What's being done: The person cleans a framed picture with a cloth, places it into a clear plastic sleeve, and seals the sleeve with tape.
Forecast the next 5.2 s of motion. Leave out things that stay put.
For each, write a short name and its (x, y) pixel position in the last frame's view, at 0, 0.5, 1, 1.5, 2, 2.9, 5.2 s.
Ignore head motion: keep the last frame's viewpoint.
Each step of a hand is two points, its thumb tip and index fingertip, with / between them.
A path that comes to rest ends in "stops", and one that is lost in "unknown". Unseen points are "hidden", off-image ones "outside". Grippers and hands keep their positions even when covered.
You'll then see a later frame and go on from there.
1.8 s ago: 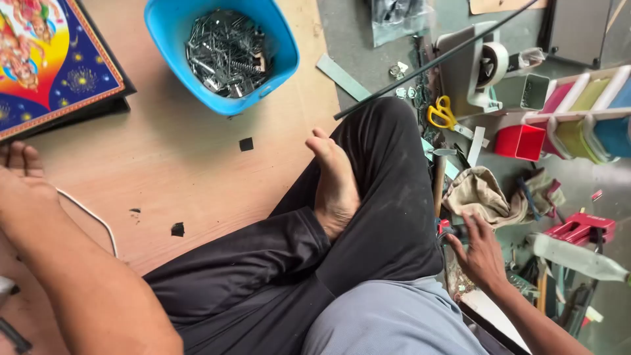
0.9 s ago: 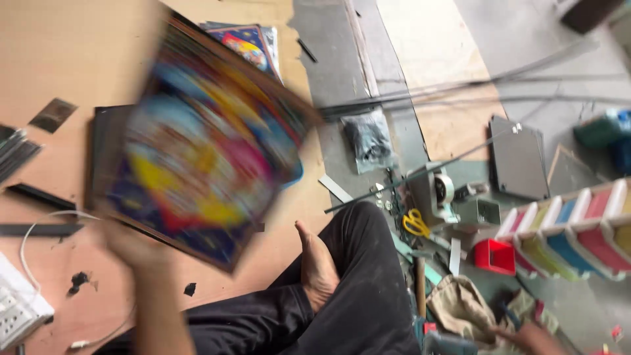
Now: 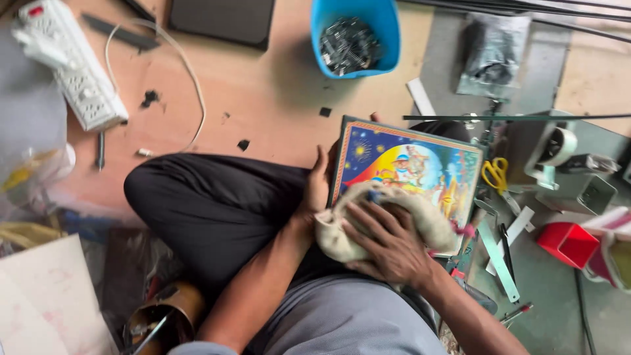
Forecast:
framed deity picture: (409, 179) (409, 183) (380, 180) (411, 176) (418, 205) (458, 230) (406, 198)
beige cloth: (385, 217) (475, 131) (400, 152) (492, 209) (592, 223) (471, 172) hidden
left hand: (319, 145)/(354, 135) (359, 151)/(369, 126) (322, 133)/(359, 119) (369, 154)/(374, 127) (408, 248)/(422, 248) outside unknown
right hand: (349, 265)/(350, 218) (455, 132)/(478, 109) (381, 159)/(389, 133) (495, 216)/(501, 205) (614, 231)/(604, 216) (467, 188)/(476, 161) unknown

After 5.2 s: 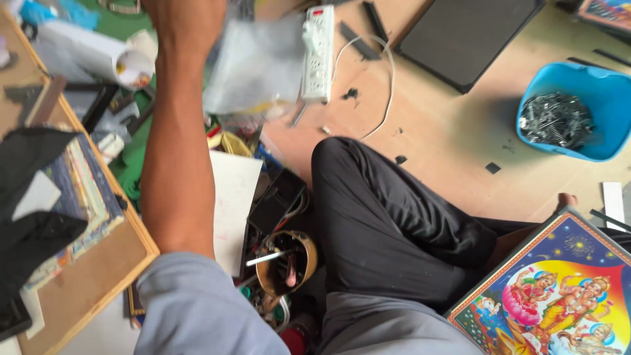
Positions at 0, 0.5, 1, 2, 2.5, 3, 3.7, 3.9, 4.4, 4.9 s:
framed deity picture: (562, 301) (562, 301) (562, 301) (562, 301) (562, 301) (562, 301) (574, 319) (580, 324) (582, 328) (560, 331)
clear plastic sleeve: hidden (529, 78) (547, 194) outside outside outside outside outside outside outside

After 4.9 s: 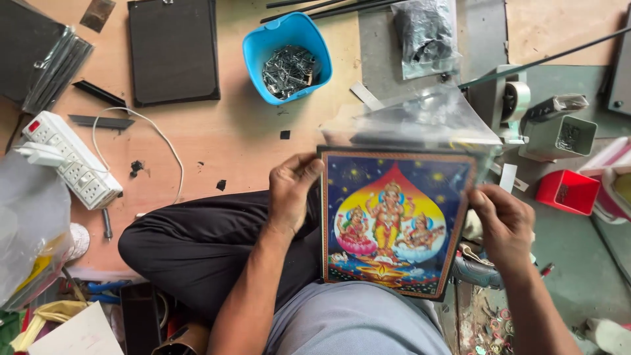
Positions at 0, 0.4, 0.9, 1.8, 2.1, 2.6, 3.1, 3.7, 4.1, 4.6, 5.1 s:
framed deity picture: (391, 222) (396, 260) (413, 269) (382, 199) (371, 199) (361, 202) (351, 205) (362, 212) (339, 192) (323, 176) (311, 202)
clear plastic sleeve: (404, 138) (397, 222) (403, 234) (380, 188) (355, 205) (347, 211) (338, 216) (353, 220) (334, 207) (316, 199) (298, 224)
left hand: (320, 165)/(323, 155) (333, 221)/(355, 228) (366, 243)/(371, 252) (320, 234)/(318, 240) (305, 259)/(297, 262) (74, 300)/(64, 297) (295, 228)/(272, 210) (291, 285)/(294, 279) (294, 286)/(290, 255) (262, 272)/(262, 285) (216, 278)/(223, 279)
right hand: (476, 195)/(468, 195) (509, 260)/(508, 252) (501, 280)/(502, 253) (434, 258)/(434, 264) (448, 227)/(451, 228) unknown

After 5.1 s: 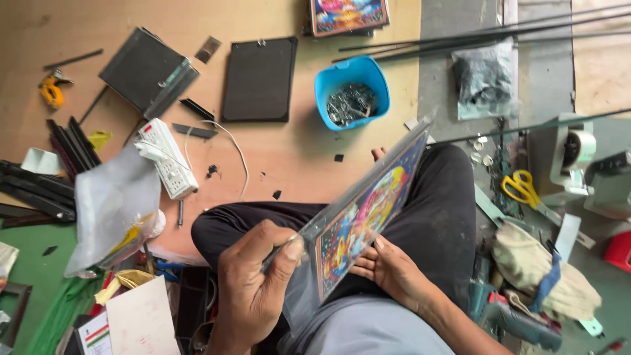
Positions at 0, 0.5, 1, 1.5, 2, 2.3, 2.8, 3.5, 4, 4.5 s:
framed deity picture: (365, 217) (417, 186) (367, 243) (416, 230) (417, 228) (391, 217) (373, 215) (297, 208) (324, 208) (312, 212)
clear plastic sleeve: (355, 227) (417, 201) (372, 244) (452, 232) (439, 227) (407, 212) (387, 211) (307, 199) (329, 199) (320, 197)
left hand: (295, 239)/(298, 244) (338, 274)/(337, 278) (358, 228)/(349, 200) (366, 224)/(357, 219) (344, 221)/(339, 217) (326, 219)/(320, 216) (306, 219)/(301, 217) (318, 208)/(301, 184) (287, 207)/(274, 195) (239, 197)/(229, 196)
right hand: (381, 241)/(361, 235) (496, 172)/(483, 174) (403, 231)/(398, 216) outside (556, 231)/(553, 224) (568, 164)/(565, 139) (480, 169)/(481, 169) (307, 207)/(330, 194) (374, 166)/(388, 150) (416, 173)/(404, 167)

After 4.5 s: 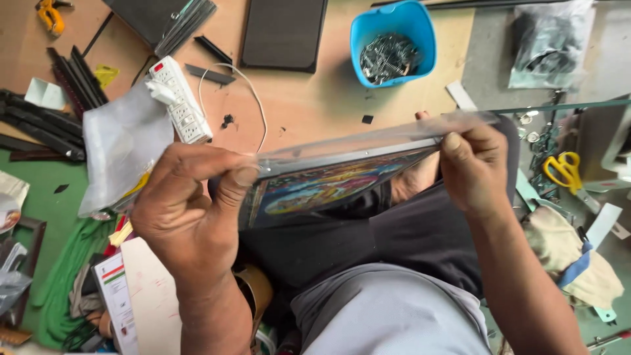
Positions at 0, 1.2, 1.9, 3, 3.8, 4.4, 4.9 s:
framed deity picture: (335, 182) (353, 209) (352, 240) (353, 236) (378, 180) (386, 167) (382, 165)
clear plastic sleeve: (345, 166) (353, 190) (356, 213) (349, 219) (376, 174) (384, 162) (378, 163)
piece of clear tape: hidden hidden hidden hidden outside outside (560, 163)
left hand: (256, 165)/(244, 163) (243, 206)/(237, 199) (237, 221)/(218, 195) (251, 217)/(256, 215) (347, 136)/(347, 111) (371, 96)/(379, 77) (425, 100)/(426, 87)
right hand: (454, 142)/(439, 134) (474, 177)/(463, 191) (457, 257)/(452, 255) (422, 250)/(427, 223) outside outside (619, 198)/(622, 207)

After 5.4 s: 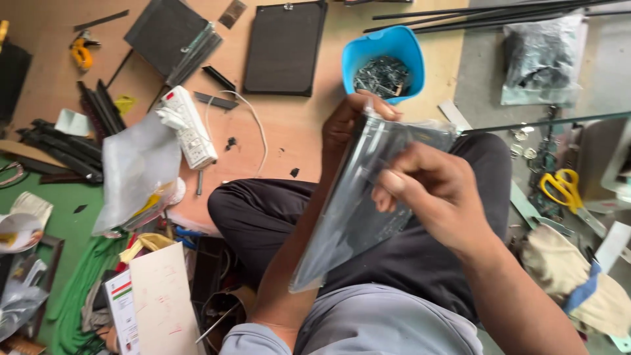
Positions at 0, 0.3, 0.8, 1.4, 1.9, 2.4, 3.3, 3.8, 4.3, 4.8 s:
framed deity picture: (365, 197) (363, 195) (358, 193) (362, 180) (373, 174) (369, 173) (387, 156) (363, 154) (362, 240) (342, 216)
clear plastic sleeve: (363, 195) (360, 193) (355, 191) (358, 176) (372, 170) (366, 170) (385, 153) (361, 153) (362, 240) (337, 215)
piece of clear tape: (373, 176) (370, 161) (369, 157) hidden hidden hidden hidden hidden hidden hidden
piece of clear tape: hidden hidden hidden hidden (627, 165) (629, 172) (377, 233) (321, 231) hidden hidden
left hand: (378, 124)/(382, 115) (387, 121)/(386, 113) (378, 116)/(379, 105) (523, 132)/(535, 126) (507, 113)/(518, 108) (497, 94)/(508, 89) (419, 88)/(426, 76) (378, 86)/(386, 77) (358, 128)/(363, 131) (435, 234)/(440, 226)
right hand: (400, 172)/(399, 182) (373, 157)/(387, 175) (368, 157)/(397, 168) outside outside outside (391, 236)/(399, 207) (323, 233)/(347, 232) (375, 296)/(394, 239) (436, 235)/(436, 233)

